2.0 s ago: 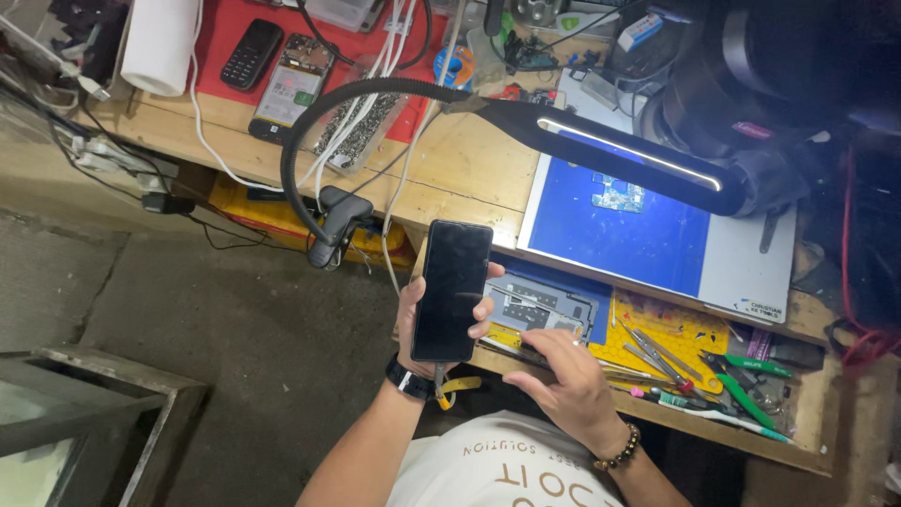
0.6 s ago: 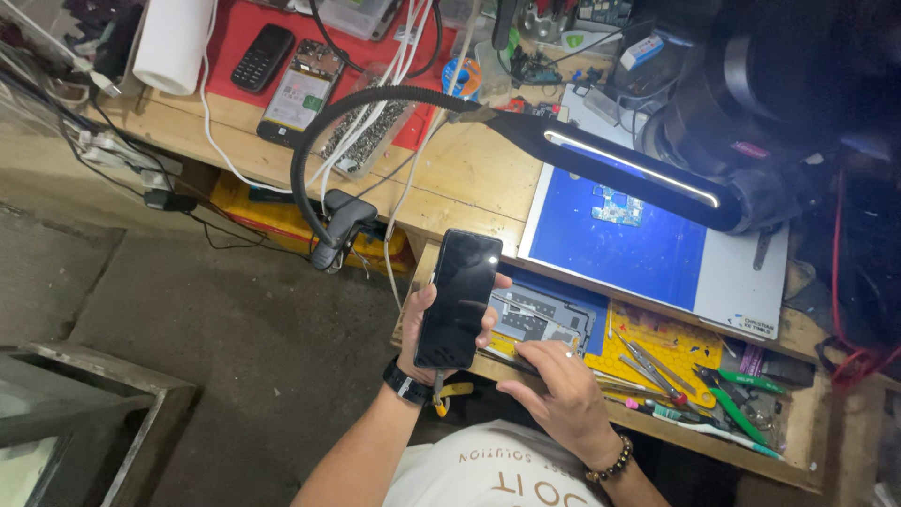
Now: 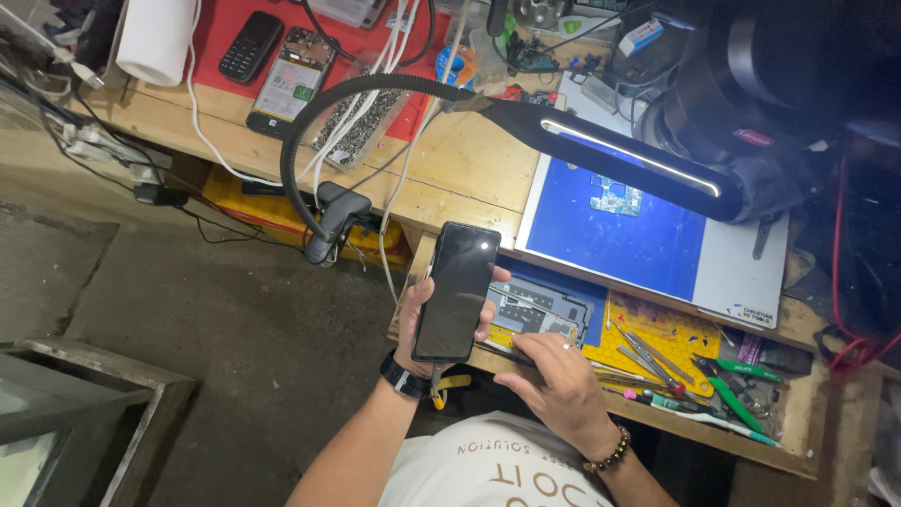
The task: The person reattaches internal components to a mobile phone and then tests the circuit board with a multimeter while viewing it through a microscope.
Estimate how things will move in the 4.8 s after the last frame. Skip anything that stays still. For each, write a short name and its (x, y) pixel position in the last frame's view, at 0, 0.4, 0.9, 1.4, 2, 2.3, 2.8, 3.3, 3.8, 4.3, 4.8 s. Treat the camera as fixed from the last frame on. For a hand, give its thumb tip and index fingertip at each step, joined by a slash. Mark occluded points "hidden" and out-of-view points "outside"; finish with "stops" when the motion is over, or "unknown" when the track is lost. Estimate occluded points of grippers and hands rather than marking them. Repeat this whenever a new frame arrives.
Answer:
small blue circuit board: (615, 197) (615, 197) (615, 197) (615, 197) (615, 197) (615, 197) (615, 197) (611, 210) (627, 210) (620, 221) (620, 220)
white charging cable with yellow tag: (383, 242) (383, 242) (382, 240) (382, 242) (382, 239) (381, 232) stops
left hand: (422, 276)/(490, 259) (425, 276)/(489, 257) (425, 275)/(489, 256) (425, 276)/(489, 258) (423, 276)/(490, 259) (419, 278)/(482, 258) (414, 279)/(472, 249) (416, 279)/(473, 252) (421, 281)/(478, 253) stops
right hand: (499, 381)/(518, 341) (498, 381)/(517, 341) (497, 381)/(516, 341) (497, 382)/(517, 342) (497, 380)/(516, 342) (492, 382)/(513, 342) (503, 373)/(519, 339) (612, 220)/(626, 186) (635, 233)/(633, 221) (616, 248)/(640, 218) (615, 247)/(642, 219)

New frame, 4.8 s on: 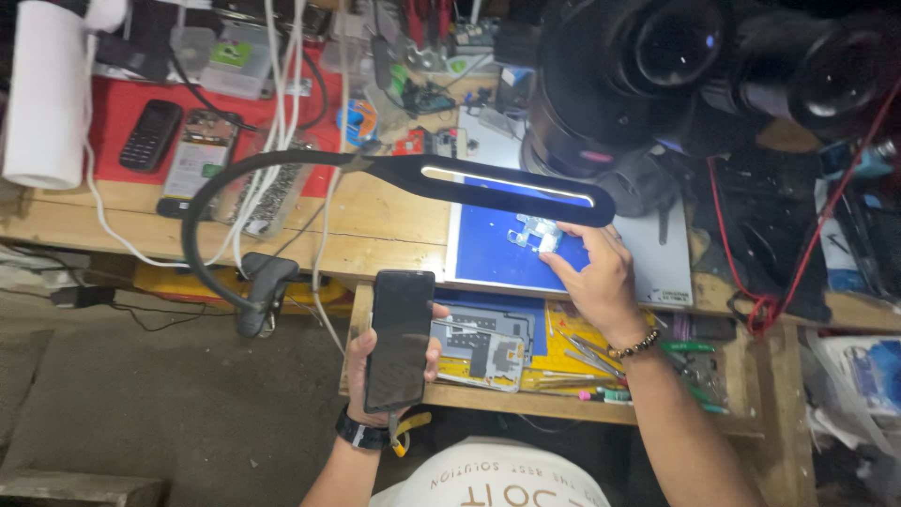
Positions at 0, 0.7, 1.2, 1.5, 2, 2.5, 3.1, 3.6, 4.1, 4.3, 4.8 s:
black smartphone with open back: (398, 339) (406, 335) (407, 333) (407, 335) (407, 333) (406, 334) (351, 323) (493, 268) (497, 272) (499, 282) (499, 284)
white charging cable with yellow tag: (315, 284) (309, 300) (310, 306) (312, 303) (311, 305) (310, 302) (297, 300) (301, 330) (314, 304) (311, 302) (314, 294)
left hand: (366, 329)/(423, 293) (372, 325)/(439, 299) (371, 325)/(438, 296) (370, 327)/(433, 294) (374, 325)/(433, 292) (372, 324)/(436, 294) (343, 305)/(395, 294) (528, 284)/(460, 215) (503, 268)/(486, 232) (498, 278)/(488, 246) (499, 278)/(484, 247)
right hand: (544, 256)/(562, 226) (533, 268)/(546, 275) (531, 284)/(541, 291) (530, 286)/(540, 290) (530, 285)/(539, 290) (530, 285)/(539, 290) (525, 287)/(536, 291) (541, 303)/(546, 293) (507, 325)/(498, 311) (501, 352)/(500, 355) (487, 352)/(493, 362)

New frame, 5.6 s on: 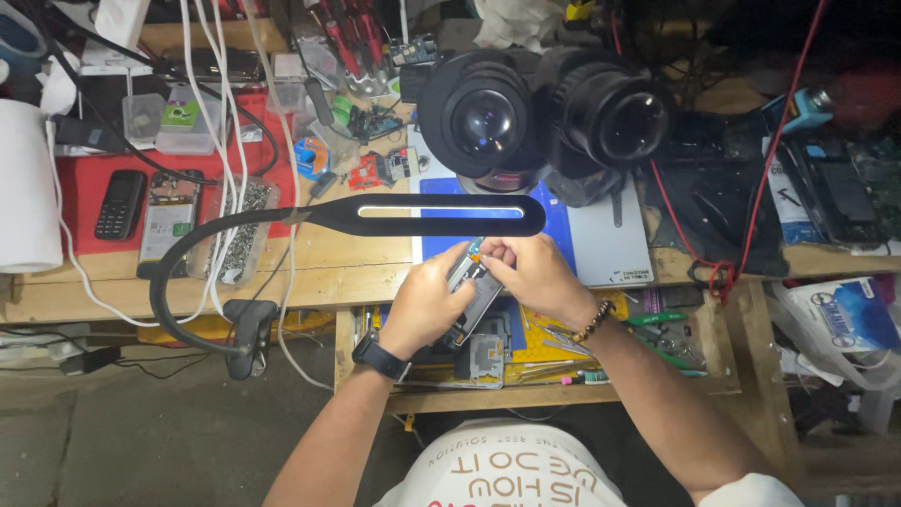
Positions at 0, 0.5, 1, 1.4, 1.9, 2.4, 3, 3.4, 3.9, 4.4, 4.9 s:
black smartphone with open back: (473, 293) (485, 284) (487, 270) (481, 270) (481, 269) (477, 266) stops
left hand: (472, 283)/(475, 243) (501, 314)/(477, 242) (483, 302)/(477, 233) (473, 296)/(482, 240) (486, 300)/(480, 247) (474, 297)/(459, 254) (474, 288)/(467, 232) (474, 286)/(469, 230) (468, 288)/(464, 231) (480, 286)/(474, 231) (484, 290)/(482, 234)
right hand: (484, 261)/(482, 253) (491, 256)/(493, 251) (489, 237)/(484, 221) (495, 228)/(493, 219) (502, 277)/(504, 244) (595, 286)/(598, 279) (712, 286)/(718, 279) (705, 288)/(710, 286) (729, 292)/(728, 290) (755, 395)/(743, 390) (629, 475)/(623, 472)

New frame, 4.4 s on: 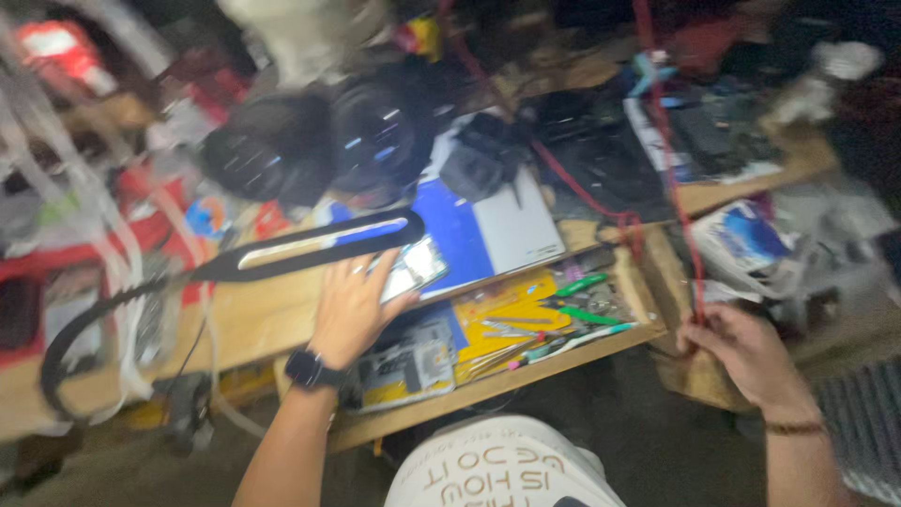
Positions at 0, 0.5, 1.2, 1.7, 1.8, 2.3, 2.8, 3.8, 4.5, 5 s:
multimeter probe with red lead: hidden hidden (444, 332) (362, 310) (369, 307) (372, 306) (362, 326) hidden hidden (364, 352)
multimeter probe with black lead: hidden hidden (460, 340) (490, 281) (487, 276) (480, 281) (480, 289) (476, 292) (477, 285) (468, 303)
left hand: (415, 298)/(394, 248) (419, 301)/(403, 249) (425, 362)/(419, 320) (389, 289)/(385, 275) (394, 289)/(394, 274) (397, 285)/(393, 281) (391, 301)/(399, 290) (399, 329)/(409, 318) (392, 320)/(406, 308) (392, 317)/(403, 310)
right hand: (690, 330)/(681, 328) (609, 437)/(605, 435) (487, 365)/(478, 352) (465, 273)/(463, 263) (463, 269)/(463, 263) (445, 272)/(448, 263) (452, 278)/(450, 270) (450, 288)/(446, 280) (455, 281)/(453, 272) (434, 307)/(429, 263)

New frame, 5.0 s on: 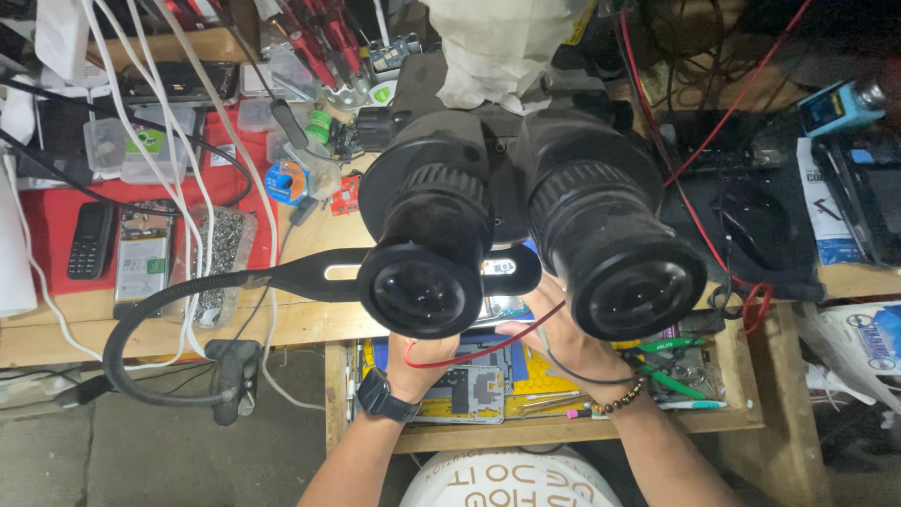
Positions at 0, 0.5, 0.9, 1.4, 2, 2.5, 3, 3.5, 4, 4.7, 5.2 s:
black smartphone with open back: (489, 308) (470, 312) (464, 316) (494, 313) stops
multimeter probe with red lead: (412, 346) (422, 321) (420, 313) (424, 313) (420, 317) (406, 328) hidden hidden hidden hidden hidden
multimeter probe with black lead: (541, 334) (527, 326) (527, 325) (527, 324) (561, 297) (559, 275) (557, 274) (558, 272) (559, 272) (565, 273) (567, 273)
left hand: (448, 317)/(462, 312) (457, 304)/(464, 301) (456, 296)/(456, 297) (457, 297)/(457, 296) (455, 300)/(459, 296) (447, 307)/(458, 298) stops
right hand: (500, 326)/(507, 280) (494, 322)/(502, 281) (490, 323)/(500, 284) (489, 324)/(500, 287) (527, 283)/(519, 259) (518, 265)/(522, 257) (510, 273)/(522, 252) (515, 275)/(519, 259) (517, 277)/(520, 272) (518, 278)/(514, 263) (520, 278)/(519, 264)

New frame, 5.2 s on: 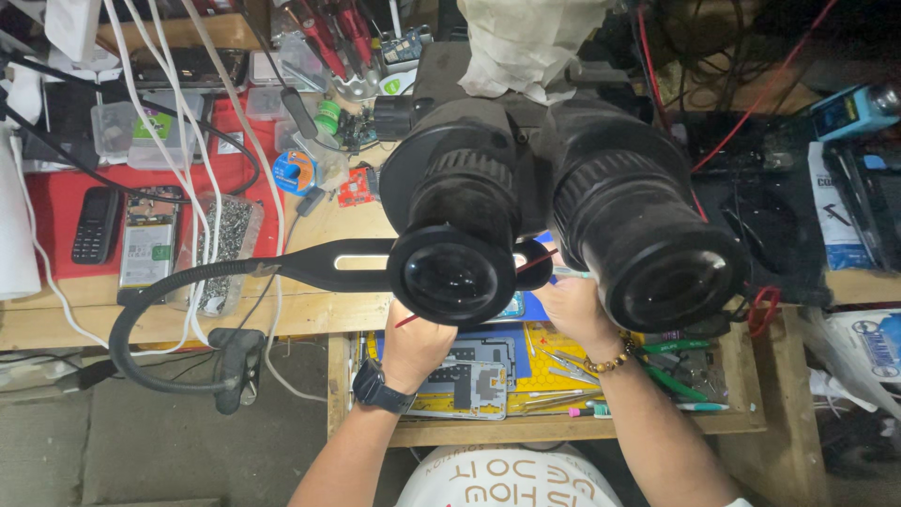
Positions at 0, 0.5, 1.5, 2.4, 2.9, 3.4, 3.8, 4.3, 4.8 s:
multimeter probe with red lead: hidden hidden (422, 305) (432, 298) (439, 290) (433, 289) (428, 295) (426, 302) (429, 295)
multimeter probe with black lead: (572, 272) (570, 271) (567, 269) (573, 269) (573, 265) (564, 264) (574, 277) (539, 315) (535, 310)
left hand: (453, 301)/(460, 296) (455, 302)/(462, 297) (454, 296)/(461, 299) (463, 290)/(465, 290) (465, 287)/(471, 277) (461, 285)/(462, 281) (455, 296)/(465, 280) (461, 291)/(464, 289) (462, 293)/(464, 289)
right hand: (524, 275)/(524, 261) (523, 277)/(522, 253) (520, 271)/(515, 251) (519, 268)/(522, 245) (517, 267)/(519, 248) (510, 268)/(522, 238) (530, 264)/(522, 250) (498, 330)/(498, 275) (496, 338)/(495, 271)

